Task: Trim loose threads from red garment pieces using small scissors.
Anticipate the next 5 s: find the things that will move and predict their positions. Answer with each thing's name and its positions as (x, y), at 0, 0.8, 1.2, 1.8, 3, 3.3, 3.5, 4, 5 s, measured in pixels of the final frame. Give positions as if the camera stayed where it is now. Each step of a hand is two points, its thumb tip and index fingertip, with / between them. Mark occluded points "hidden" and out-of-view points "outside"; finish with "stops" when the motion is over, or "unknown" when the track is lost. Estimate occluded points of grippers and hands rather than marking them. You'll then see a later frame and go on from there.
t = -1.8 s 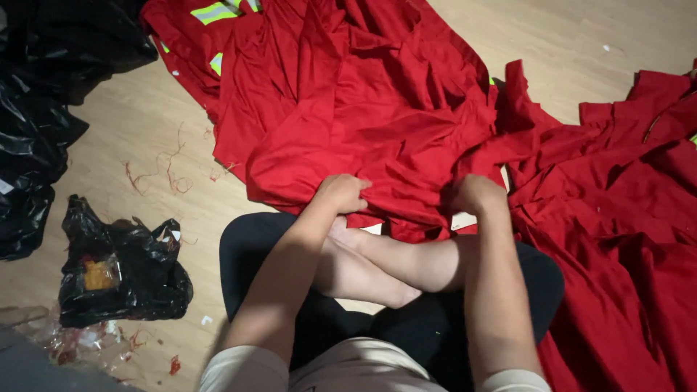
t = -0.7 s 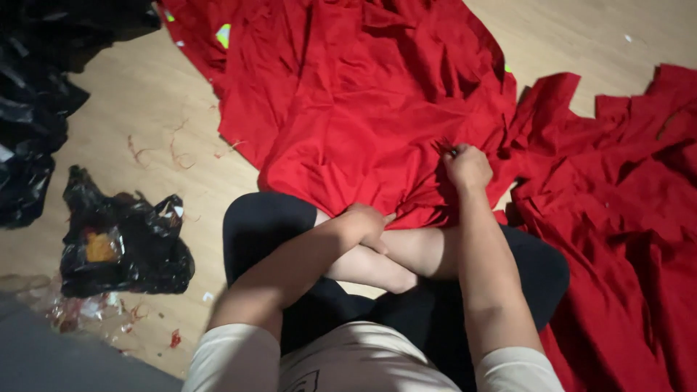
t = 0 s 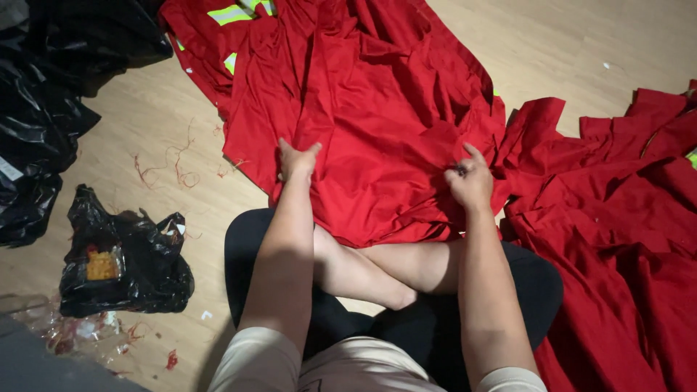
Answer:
red garment: (376, 152) (358, 147) (370, 150) (368, 141) (387, 166) (412, 157) (429, 165) (435, 161) (433, 160)
small black thread scissors: (457, 169) (427, 194) (422, 211) (415, 142) (451, 135) (571, 121) (584, 156) (534, 172) (437, 203)
left hand: (318, 144)/(279, 138) (252, 139)/(233, 140) (334, 141)/(309, 117) (350, 164)/(349, 164) (346, 163)/(333, 164) (294, 119)/(295, 119) (312, 130)/(312, 135) (393, 199)/(397, 170) (394, 175)/(396, 177)
right hand: (453, 174)/(455, 171) (418, 212)/(433, 214) (418, 233)/(428, 225) (417, 145)/(419, 140) (444, 138)/(449, 134) (556, 116)/(560, 117) (574, 157)/(572, 159) (505, 163)/(507, 145) (445, 210)/(441, 199)

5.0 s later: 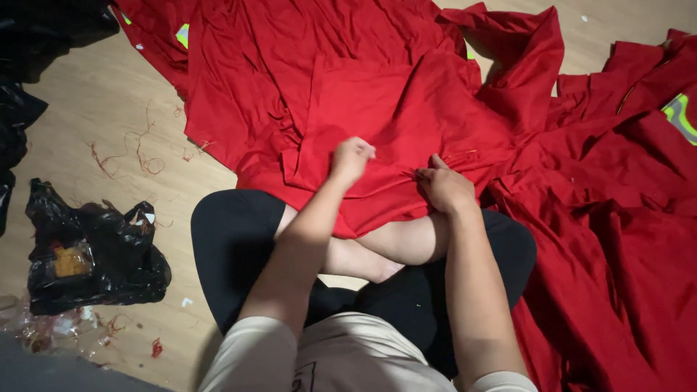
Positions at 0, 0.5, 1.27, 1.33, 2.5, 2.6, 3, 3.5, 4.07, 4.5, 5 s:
small black thread scissors: (415, 175) (416, 180) (412, 177) (410, 176) (412, 180) (411, 180) (411, 182) (409, 181) (408, 181) (408, 181) (433, 174)
left hand: (371, 149)/(373, 151) (358, 130)/(356, 122) (385, 123)/(382, 127) (376, 120)/(374, 123) (371, 120)/(374, 121) (362, 118)/(364, 117) (382, 127)/(384, 122) (413, 135)/(405, 131) (356, 129)/(356, 121) (363, 133)/(365, 139) (317, 100)/(315, 97)
right hand: (423, 181)/(419, 170) (420, 188)/(415, 178) (415, 184)/(411, 176) (414, 184)/(410, 176) (415, 187)/(409, 181) (416, 187)/(410, 180) (416, 189)/(411, 182) (416, 186)/(410, 182) (413, 186)/(408, 181) (412, 186)/(407, 183) (435, 178)/(435, 177)

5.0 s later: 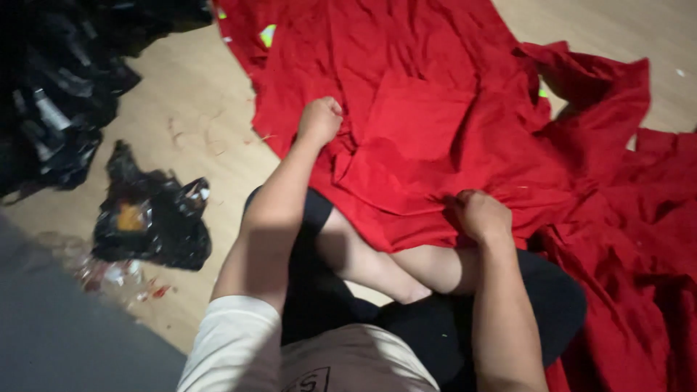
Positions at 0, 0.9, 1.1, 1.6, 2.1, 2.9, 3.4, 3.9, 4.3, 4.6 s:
red garment: (436, 163) (588, 236) (566, 214) (477, 167) (428, 156) (397, 152) (415, 164) (412, 160) (408, 167) (407, 167)
small black thread scissors: (452, 200) (552, 288) (547, 267) (512, 202) (580, 172) (484, 157) (395, 231) (395, 228) (482, 148) (504, 157)
left hand: (340, 117)/(338, 113) (374, 96)/(374, 53) (378, 82)/(376, 73) (423, 153)/(409, 129) (296, 118)/(279, 116) (222, 138)/(195, 147) (402, 157)/(393, 133) (403, 145)/(404, 141) (402, 146)/(405, 141) (349, 120)/(351, 113)
right hand: (454, 205)/(454, 204) (549, 284)/(562, 291) (538, 262)/(547, 264) (515, 208)/(510, 205) (545, 158)/(572, 167) (480, 165)/(476, 159) (402, 238)/(408, 234) (394, 237)/(398, 232) (454, 144)/(466, 147) (477, 145)/(484, 150)

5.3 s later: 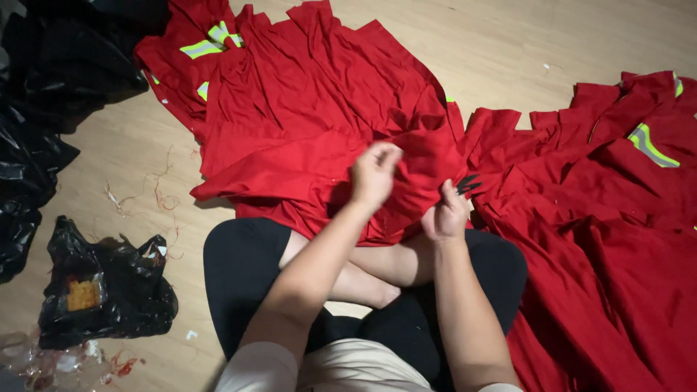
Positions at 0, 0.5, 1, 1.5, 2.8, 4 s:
red garment: (348, 174) (382, 182) (388, 185) (385, 182) (389, 182) (395, 190)
small black thread scissors: (467, 185) (519, 198) (565, 237) (458, 150) (490, 167) (389, 232)
left hand: (396, 152)/(399, 150) (344, 147)/(342, 142) (430, 227)/(428, 228) (416, 211)/(417, 208) (334, 144)/(331, 138) (401, 165)/(404, 163)
right hand: (446, 176)/(443, 163) (508, 183)/(492, 165) (557, 218)/(548, 202) (448, 164)/(460, 141) (472, 173)/(474, 166) (399, 235)/(401, 240)

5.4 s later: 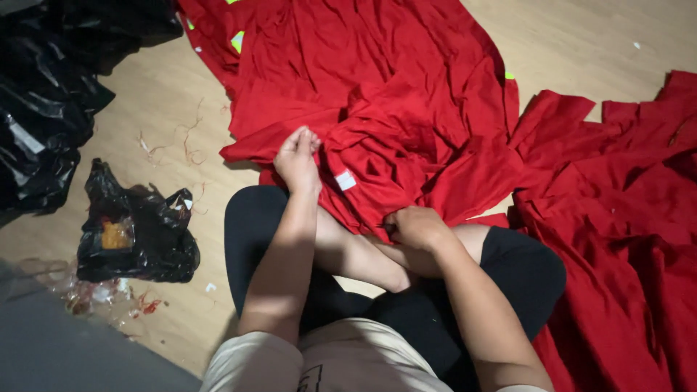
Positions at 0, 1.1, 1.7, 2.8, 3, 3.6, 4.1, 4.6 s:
red garment: (381, 169) (393, 175) (398, 168) (378, 164) (371, 163) (372, 166) (373, 166) (369, 170)
small black thread scissors: (388, 226) (533, 169) (509, 165) (431, 192) (375, 219) (373, 219) (375, 216) (379, 214)
left hand: (307, 133)/(304, 127) (364, 149)/(363, 138) (377, 148)/(382, 142) (325, 124)/(328, 124) (327, 128)/(329, 118) (349, 162)/(348, 161) (354, 168)/(351, 159) (332, 147)/(335, 149)
right hand: (389, 236)/(391, 231) (516, 162)/(528, 158) (480, 175)/(485, 160) (427, 190)/(424, 189) (373, 215)/(377, 211) (371, 216)/(373, 212) (374, 215)/(376, 213) (378, 215)/(378, 214)

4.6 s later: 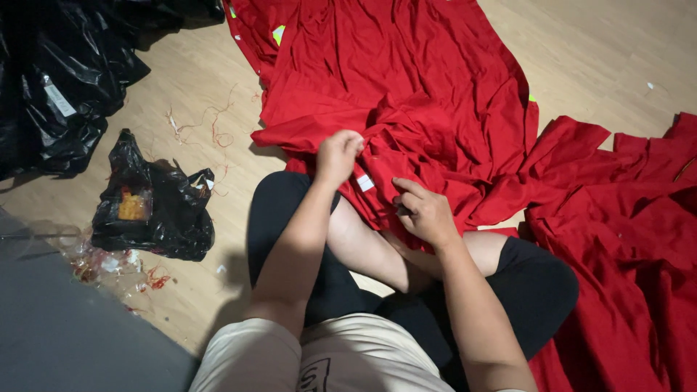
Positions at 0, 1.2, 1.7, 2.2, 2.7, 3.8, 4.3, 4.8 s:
red garment: (397, 163) (390, 156) (390, 155) (412, 167) (412, 164) (406, 161) stops
small black thread scissors: (402, 207) (406, 204) (402, 205) (432, 204) (437, 200) (420, 201) (417, 202) (440, 191)
left hand: (360, 139)/(362, 141) (152, 148)/(156, 152) (170, 160)/(141, 131) (401, 162)/(396, 153) (413, 187)/(419, 180) (404, 196)/(407, 194) (400, 193)/(404, 188) (398, 194)/(403, 189)
right hand: (401, 208)/(401, 206) (404, 204)/(398, 202) (403, 207)/(398, 204) (428, 204)/(426, 201) (423, 191)/(423, 186) (406, 189)/(408, 186) (406, 190)/(406, 190) (427, 185)/(421, 189)

